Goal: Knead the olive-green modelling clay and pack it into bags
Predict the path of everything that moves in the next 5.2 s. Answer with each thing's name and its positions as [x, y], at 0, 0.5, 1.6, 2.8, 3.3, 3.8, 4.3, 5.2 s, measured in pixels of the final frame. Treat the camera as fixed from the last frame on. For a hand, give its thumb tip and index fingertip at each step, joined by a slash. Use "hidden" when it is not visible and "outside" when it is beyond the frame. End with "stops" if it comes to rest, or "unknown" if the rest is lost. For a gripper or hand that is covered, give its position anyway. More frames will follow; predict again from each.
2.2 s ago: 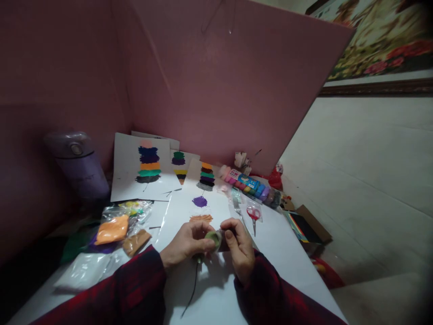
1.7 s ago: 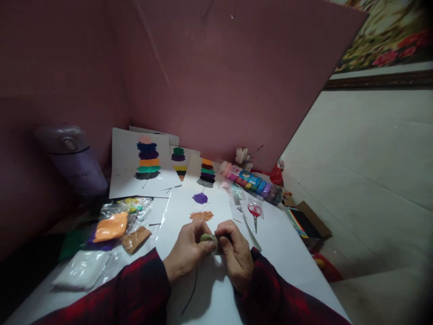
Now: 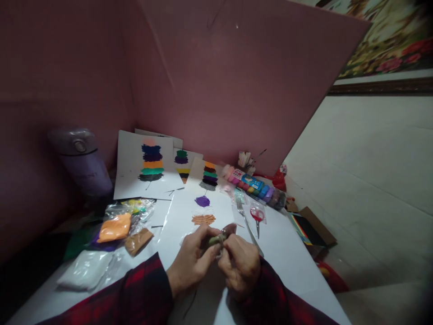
left hand: [220, 247]/[222, 241] [226, 253]/[230, 225] [226, 246]/[228, 237] [223, 242]/[227, 225] [223, 247]/[227, 230] [224, 248]/[231, 237] [223, 247]/[227, 239] [223, 257]/[225, 240]
right hand: [227, 247]/[225, 262] [229, 249]/[221, 261] [228, 243]/[229, 256] [225, 246]/[224, 260] [225, 249]/[230, 263] [227, 255]/[227, 269] [223, 252]/[226, 265] [223, 257]/[224, 272]

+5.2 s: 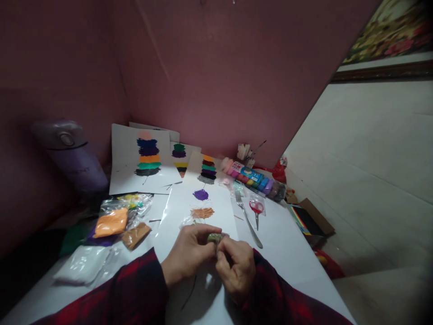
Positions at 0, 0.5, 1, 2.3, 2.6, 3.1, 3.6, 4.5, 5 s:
left hand: [221, 250]/[223, 233] [217, 231]/[213, 235] [209, 235]/[203, 243] [211, 237]/[206, 247] [210, 239]/[205, 247] [211, 237]/[208, 246] [207, 244]/[209, 253] [211, 238]/[208, 249] [210, 237]/[209, 245]
right hand: [221, 250]/[222, 265] [227, 238]/[229, 250] [220, 232]/[225, 231] [217, 238]/[213, 228] [214, 236]/[211, 229] [215, 236]/[211, 229] [215, 239]/[207, 230] [216, 240]/[209, 228] [217, 239]/[208, 227]

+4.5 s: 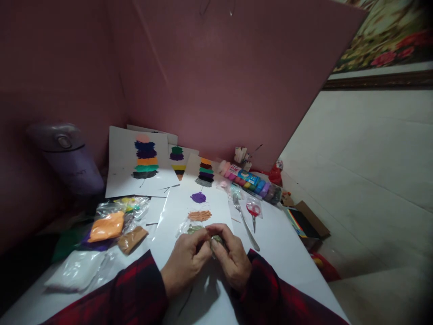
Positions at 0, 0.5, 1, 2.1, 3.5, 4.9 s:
left hand: [208, 241]/[206, 252] [207, 239]/[207, 247] [206, 246]/[209, 251] [206, 240]/[209, 252] [210, 247]/[210, 262] [208, 238]/[209, 243]
right hand: [214, 243]/[207, 231] [214, 242]/[206, 230] [214, 243]/[205, 229] [215, 242]/[205, 231] [216, 246]/[207, 233] [217, 239]/[215, 244]

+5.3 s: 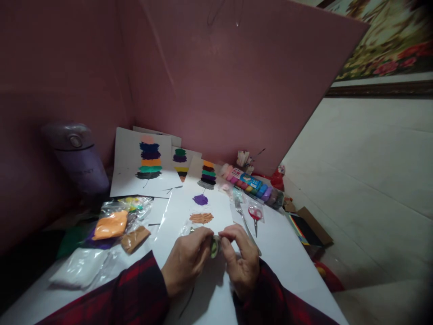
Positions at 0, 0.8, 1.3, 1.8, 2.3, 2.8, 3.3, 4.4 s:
olive-green clay in a small clear plastic bag: [214, 246] [222, 262] [222, 271] [223, 269] [224, 272] stops
left hand: [208, 242]/[215, 243] [219, 253]/[222, 255] [221, 263]/[219, 264] [223, 259]/[217, 264] [228, 261]/[220, 266] [227, 266]/[224, 270] [222, 272]/[224, 271] [228, 284]/[225, 275]
right hand: [225, 239]/[219, 239] [225, 233]/[231, 256] [224, 235]/[231, 259] [224, 234]/[229, 257] stops

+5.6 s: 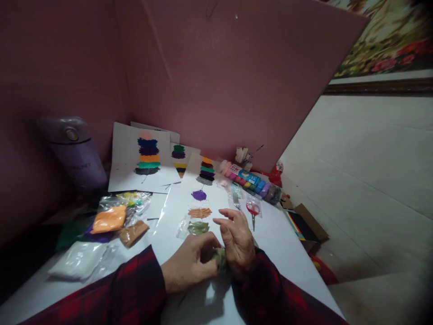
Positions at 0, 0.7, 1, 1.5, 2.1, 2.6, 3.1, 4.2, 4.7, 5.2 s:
olive-green clay in a small clear plastic bag: [220, 259] [215, 239] [221, 244] [220, 250] [219, 257] [220, 248] stops
left hand: [219, 263]/[217, 258] [215, 234]/[210, 232] [219, 243]/[212, 238] [224, 247]/[211, 242] [218, 262]/[214, 248] [222, 246]/[213, 244] [224, 250]/[216, 242] [221, 244]/[216, 241] [226, 249]/[217, 241] [229, 254]/[218, 243]
right hand: [226, 226]/[214, 222] [214, 264]/[208, 222] [232, 262]/[210, 229] [231, 269]/[209, 234] [223, 287]/[207, 235] [245, 244]/[215, 225] [244, 247]/[213, 225] [242, 231]/[214, 221] [241, 226]/[213, 224] [239, 225]/[212, 225]

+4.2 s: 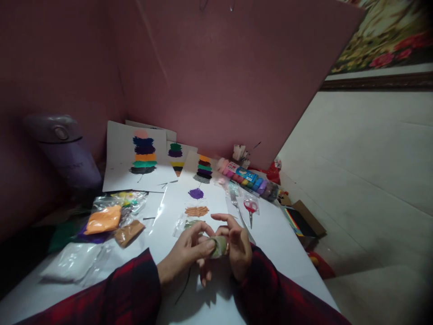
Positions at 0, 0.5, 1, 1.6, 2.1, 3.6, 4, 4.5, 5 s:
left hand: [217, 242]/[212, 239] [222, 247]/[213, 240] [225, 252]/[215, 241] [224, 254]/[212, 245] [225, 255]/[209, 246] [220, 244]/[213, 241] [220, 245]/[209, 252] [222, 247]/[213, 268] [218, 246]/[209, 262]
right hand: [238, 229]/[210, 219] [237, 224]/[210, 222] [235, 223]/[209, 223] [229, 225]/[205, 227] [226, 227]/[203, 231] [228, 230]/[205, 229] [228, 230]/[205, 232] [233, 237]/[209, 228] [234, 236]/[213, 225]

